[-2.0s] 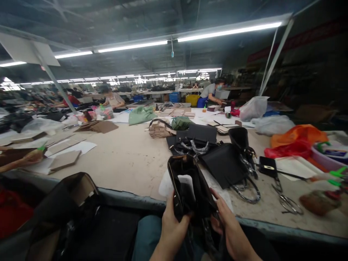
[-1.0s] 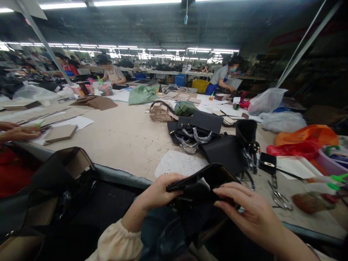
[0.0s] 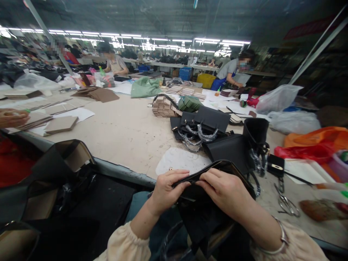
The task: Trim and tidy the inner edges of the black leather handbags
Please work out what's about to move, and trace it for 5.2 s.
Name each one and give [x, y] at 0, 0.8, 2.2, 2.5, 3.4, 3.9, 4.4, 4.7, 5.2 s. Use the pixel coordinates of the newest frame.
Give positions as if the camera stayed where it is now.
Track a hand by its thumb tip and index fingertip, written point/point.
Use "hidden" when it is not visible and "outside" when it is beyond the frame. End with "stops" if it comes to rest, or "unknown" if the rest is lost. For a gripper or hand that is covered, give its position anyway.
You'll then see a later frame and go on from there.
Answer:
black leather handbag: [209, 204] [210, 205] [208, 208] [208, 209] [214, 203] [215, 204] [211, 201] [208, 199] [211, 193]
left hand: [188, 183]/[192, 176] [188, 182]/[190, 174] [187, 187]/[192, 176] [190, 188]/[190, 177] [187, 183]/[191, 176] [188, 184]/[193, 177] [185, 182]/[191, 175] [185, 180]/[189, 174] [196, 169]/[195, 168]
right hand: [201, 181]/[202, 184] [207, 178]/[208, 179] [194, 185]/[191, 188] [199, 182]/[197, 185] [208, 175]/[207, 177] [208, 175]/[208, 177] [207, 172]/[207, 174] [207, 170]/[207, 173] [210, 167]/[211, 169]

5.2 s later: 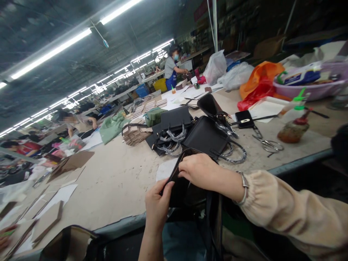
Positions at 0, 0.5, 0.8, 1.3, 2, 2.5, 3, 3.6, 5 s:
black leather handbag: [195, 194] [193, 190] [192, 189] [191, 189] [192, 187] [192, 189] [191, 188] [192, 188] [194, 186]
left hand: [172, 182]/[173, 180] [172, 180]/[172, 180] [173, 180]/[172, 180] [174, 180]/[173, 181] [171, 179]/[171, 180] [173, 179]/[172, 178] [172, 179]/[171, 179] [169, 177]/[172, 181] [173, 167]/[173, 176]
right hand: [180, 172]/[185, 172] [181, 165]/[185, 165] [182, 165]/[185, 165] [182, 164]/[185, 164] [180, 163]/[183, 162] [181, 163]/[184, 163] [180, 162]/[183, 163] [180, 162]/[183, 163] [185, 156]/[187, 157]

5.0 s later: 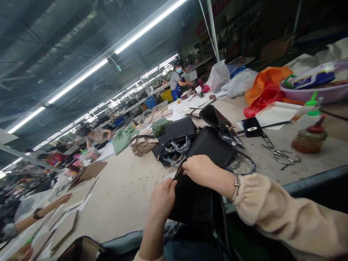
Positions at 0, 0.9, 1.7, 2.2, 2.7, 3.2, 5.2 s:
black leather handbag: [195, 203] [197, 204] [191, 229] [190, 221] [189, 213] [189, 214] [196, 198]
left hand: [174, 182]/[174, 191] [177, 184]/[177, 193] [164, 206]/[165, 210] [169, 190]/[170, 194] [168, 190]/[169, 195] [168, 190]/[170, 196] [183, 175]/[184, 176]
right hand: [185, 171]/[188, 171] [185, 170]/[180, 162] [175, 192]/[180, 188] [176, 186]/[178, 182] [180, 178]/[179, 175] [179, 176]/[181, 175] [190, 177]/[188, 171]

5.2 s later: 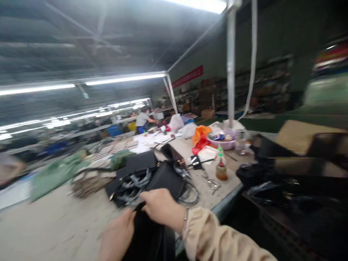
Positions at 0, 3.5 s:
black leather handbag: [148, 236] [131, 253]
left hand: [138, 211]/[139, 212] outside
right hand: [144, 210]/[143, 205] [157, 209]/[147, 190]

